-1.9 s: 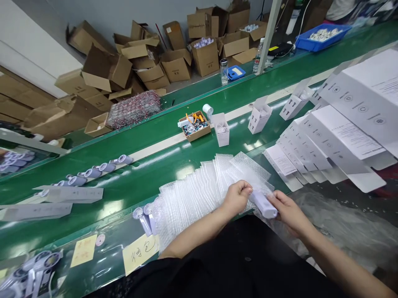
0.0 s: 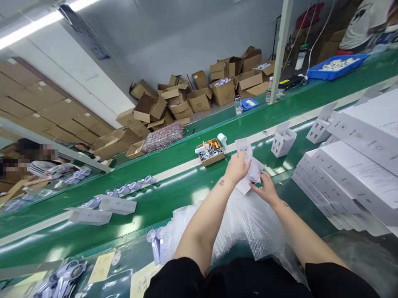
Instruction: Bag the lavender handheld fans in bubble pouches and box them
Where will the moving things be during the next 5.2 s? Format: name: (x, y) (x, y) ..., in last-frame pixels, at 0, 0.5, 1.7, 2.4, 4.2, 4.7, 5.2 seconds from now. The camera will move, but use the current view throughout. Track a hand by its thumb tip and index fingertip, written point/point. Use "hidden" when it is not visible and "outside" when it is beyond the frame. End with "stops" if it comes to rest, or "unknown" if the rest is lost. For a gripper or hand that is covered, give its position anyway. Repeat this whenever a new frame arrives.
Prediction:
lavender handheld fan: (154, 245) (154, 245) (157, 247) (254, 211) (266, 222) (249, 251) (269, 270)
clear bubble pouch: hidden hidden hidden (234, 202) (236, 190) (222, 212) (232, 230)
white product box: (252, 174) (244, 174) (215, 165) (217, 169) stops
left hand: (248, 160)/(246, 155) (242, 164)/(240, 159) (150, 244)/(148, 248) (242, 207)/(247, 218) (244, 236)/(249, 228) (233, 254)/(232, 254) (243, 263)/(247, 268)
right hand: (250, 183)/(254, 177) (242, 181)/(245, 170) (220, 170)/(218, 160) (252, 203)/(249, 203) (257, 225)/(255, 211) (239, 247)/(245, 238) (256, 253)/(262, 251)

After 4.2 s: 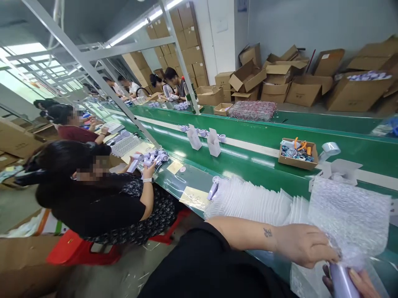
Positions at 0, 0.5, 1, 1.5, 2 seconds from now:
lavender handheld fan: (344, 272) (319, 273) outside outside (370, 270)
clear bubble pouch: (348, 215) (309, 217) (318, 242) outside (331, 255)
left hand: (324, 258)/(332, 258) (303, 257)/(297, 255) (320, 278)/(320, 284) (348, 275)/(340, 257) (329, 225)/(317, 219)
right hand: (342, 266)/(336, 249) (322, 262)/(328, 262) (339, 287)/(341, 291) outside unknown

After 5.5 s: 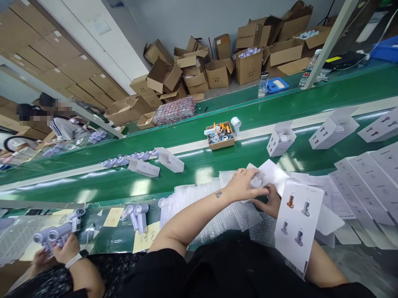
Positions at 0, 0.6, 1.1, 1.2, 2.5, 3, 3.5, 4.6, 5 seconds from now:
lavender handheld fan: (141, 216) (141, 216) (141, 216) (141, 216) (141, 216) (141, 216) hidden (285, 238) (266, 226)
clear bubble pouch: hidden hidden hidden hidden hidden hidden hidden (250, 192) (237, 197)
white product box: (269, 180) (257, 184) (224, 157) (224, 147) (249, 149) stops
white product box: hidden hidden (262, 169) (262, 169) (308, 197) stops
left hand: (262, 194)/(260, 177) (251, 200)/(256, 187) (226, 162)/(220, 150) (228, 153)/(222, 143) (289, 203)/(314, 205) (131, 226)/(133, 224) unknown

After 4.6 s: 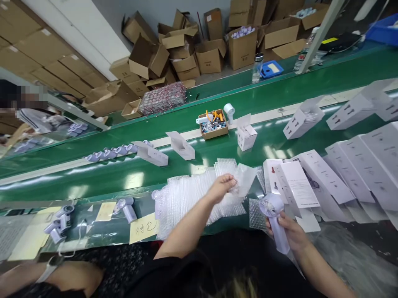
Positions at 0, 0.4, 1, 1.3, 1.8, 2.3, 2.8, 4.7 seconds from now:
lavender handheld fan: (275, 220) (259, 210) (257, 216) (251, 218) (243, 220) (236, 225) (240, 227) (266, 251)
clear bubble pouch: (243, 180) (230, 184) (240, 185) (231, 186) (211, 189) (213, 181) (232, 181) (257, 240)
left hand: (235, 180)/(236, 183) (227, 178)/(226, 176) (243, 200)/(244, 200) (232, 192)/(234, 192) (216, 207)/(223, 206) (217, 225)/(223, 224) (220, 207)/(221, 203) (249, 246)/(250, 244)
right hand: (276, 217)/(269, 212) (255, 207)/(258, 203) (255, 212)/(252, 206) (244, 213)/(243, 203) (231, 217)/(231, 200) (224, 219)/(231, 205) (229, 217)/(239, 216) (274, 252)/(284, 255)

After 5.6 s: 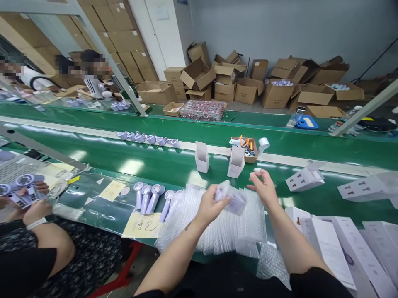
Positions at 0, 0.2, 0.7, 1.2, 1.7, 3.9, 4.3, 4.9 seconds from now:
lavender handheld fan: (231, 199) (209, 192) (196, 197) (206, 199) (226, 186) hidden hidden hidden
lavender handheld fan: (167, 205) (167, 205) (167, 205) (167, 205) (167, 205) (167, 205) (163, 203) (296, 285)
clear bubble pouch: (231, 199) (209, 192) (194, 196) (204, 199) (225, 185) hidden hidden hidden
white product box: (236, 162) (236, 162) (254, 166) (262, 172) (253, 167) (269, 170) stops
left hand: (231, 198)/(225, 190) (203, 187)/(198, 184) (182, 190)/(180, 189) (193, 189)/(190, 186) (213, 174)/(211, 176) (158, 202)/(160, 203) (164, 207)/(160, 213) (277, 264)/(271, 262)
right hand: (247, 177)/(250, 171) (226, 170)/(239, 162) (263, 170)/(265, 163) (272, 172)/(271, 166) (252, 176)/(255, 165) unknown

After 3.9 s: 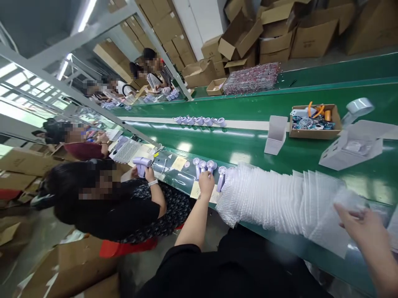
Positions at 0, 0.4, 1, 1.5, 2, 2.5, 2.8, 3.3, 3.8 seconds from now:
lavender handheld fan: (221, 177) (218, 176) outside outside outside outside outside outside outside
clear bubble pouch: (339, 219) (339, 219) (339, 219) (365, 225) (348, 207) (356, 217) (358, 217) (394, 218) outside
left hand: (215, 174)/(216, 175) (219, 179)/(217, 183) (380, 269)/(364, 262) (383, 237)/(377, 240) (369, 232)/(360, 217) (361, 241)/(363, 244) (367, 233)/(363, 236) (366, 259)/(368, 264) outside/(392, 266)

